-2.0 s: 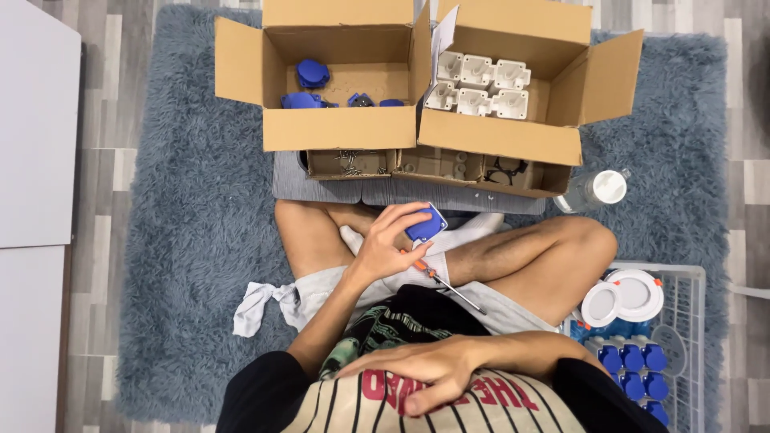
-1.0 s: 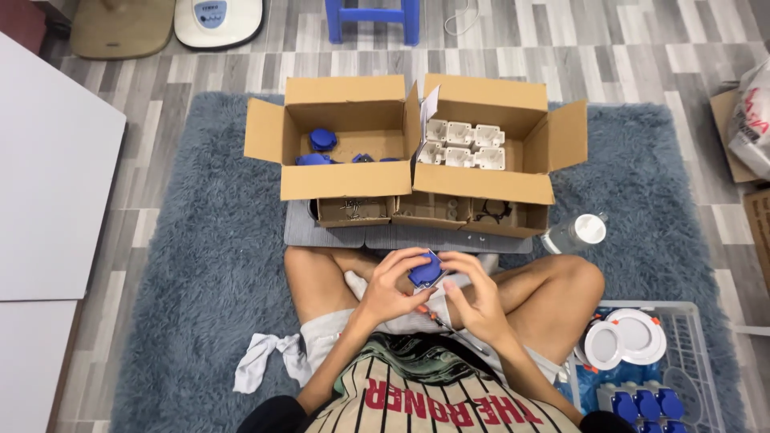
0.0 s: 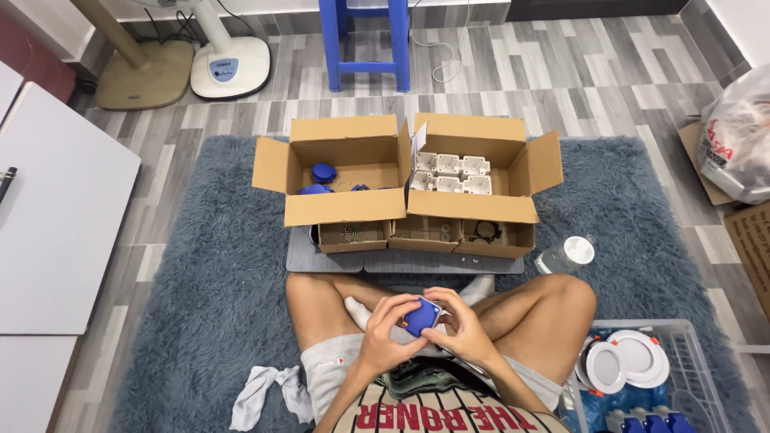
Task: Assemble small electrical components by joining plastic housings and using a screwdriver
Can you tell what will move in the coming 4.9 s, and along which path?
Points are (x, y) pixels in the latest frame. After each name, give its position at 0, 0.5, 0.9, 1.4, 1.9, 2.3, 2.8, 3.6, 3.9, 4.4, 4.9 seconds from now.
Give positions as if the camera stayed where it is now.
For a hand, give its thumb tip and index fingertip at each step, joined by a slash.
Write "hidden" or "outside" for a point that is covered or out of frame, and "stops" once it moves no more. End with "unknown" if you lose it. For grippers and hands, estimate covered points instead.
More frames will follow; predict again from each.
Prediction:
white socket housing with blue cap: (421, 316) (429, 319) (425, 320) (425, 310) (432, 316) (390, 312) (404, 305) (429, 317) (429, 311) stops
left hand: (427, 334)/(419, 304) (418, 322)/(414, 291) (418, 325)/(416, 290) (426, 333)/(422, 306) (422, 334)/(420, 295) (387, 336)/(376, 299) (404, 331)/(390, 298) (414, 313)/(425, 292) (427, 338)/(421, 290) (428, 339)/(423, 286) (426, 324)/(425, 292)
right hand: (427, 334)/(426, 297) (431, 331)/(429, 300) (429, 329)/(420, 304) (433, 317)/(427, 295) (434, 337)/(433, 300) (512, 303)/(507, 285) (484, 311)/(481, 282) (427, 336)/(427, 306) (440, 318)/(437, 282) (429, 330)/(431, 295) (434, 323)/(437, 286)

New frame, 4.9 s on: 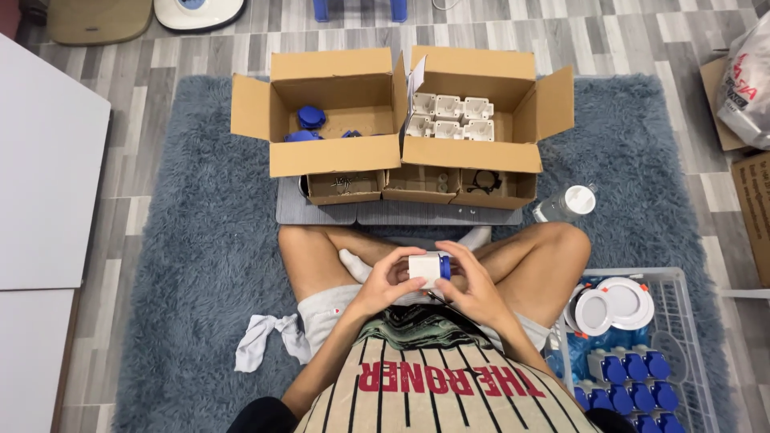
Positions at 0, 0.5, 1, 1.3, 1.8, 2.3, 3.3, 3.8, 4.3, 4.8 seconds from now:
left hand: (426, 283)/(425, 251) (418, 270)/(417, 242) (418, 269)/(422, 248) (421, 277)/(424, 249) (425, 281)/(425, 253) (424, 288)/(423, 247) (413, 266)/(430, 257) (433, 304)/(425, 250) (418, 274)/(425, 257) (434, 292)/(428, 257)
right hand: (435, 282)/(438, 246) (430, 287)/(433, 255) (432, 289)/(438, 253) (430, 296)/(437, 249) (431, 290)/(439, 249) (432, 289)/(437, 248) (428, 299)/(428, 272) (440, 283)/(441, 251) (430, 293)/(436, 257) (441, 283)/(441, 252)

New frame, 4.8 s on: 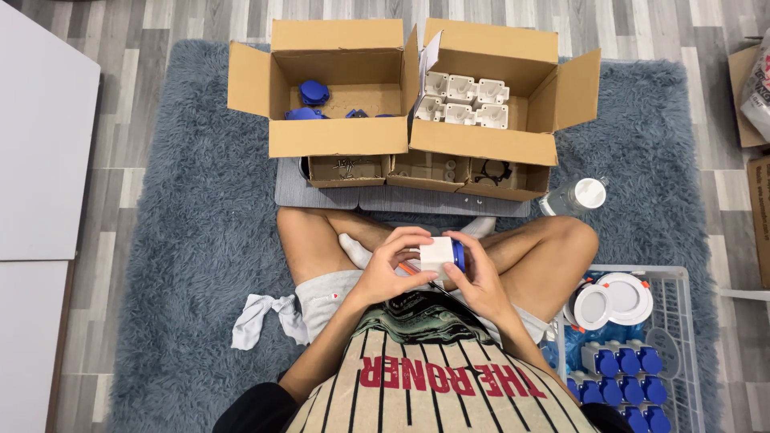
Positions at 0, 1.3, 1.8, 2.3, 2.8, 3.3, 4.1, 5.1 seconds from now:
white socket housing with blue cap: (440, 255) (692, 340) (610, 359) (632, 329) hidden hidden hidden hidden
blue round socket cap: (313, 93) (313, 93) (313, 93) (313, 93) (313, 93) (313, 102) (345, 84) (407, 222)
left hand: (435, 277)/(431, 240) (461, 291)/(474, 263) (455, 308)/(473, 284) (425, 322)/(442, 312) (368, 141)/(367, 124) (323, 112)/(310, 91) (361, 103)/(355, 64) (413, 243)/(425, 226)
right hand: (442, 268)/(445, 235) (672, 339)/(702, 326) (591, 354)/(604, 344) (622, 318)/(635, 315) (575, 218)/(583, 211) (555, 216)/(562, 209) (563, 183)/(570, 179) (461, 165)/(481, 177)

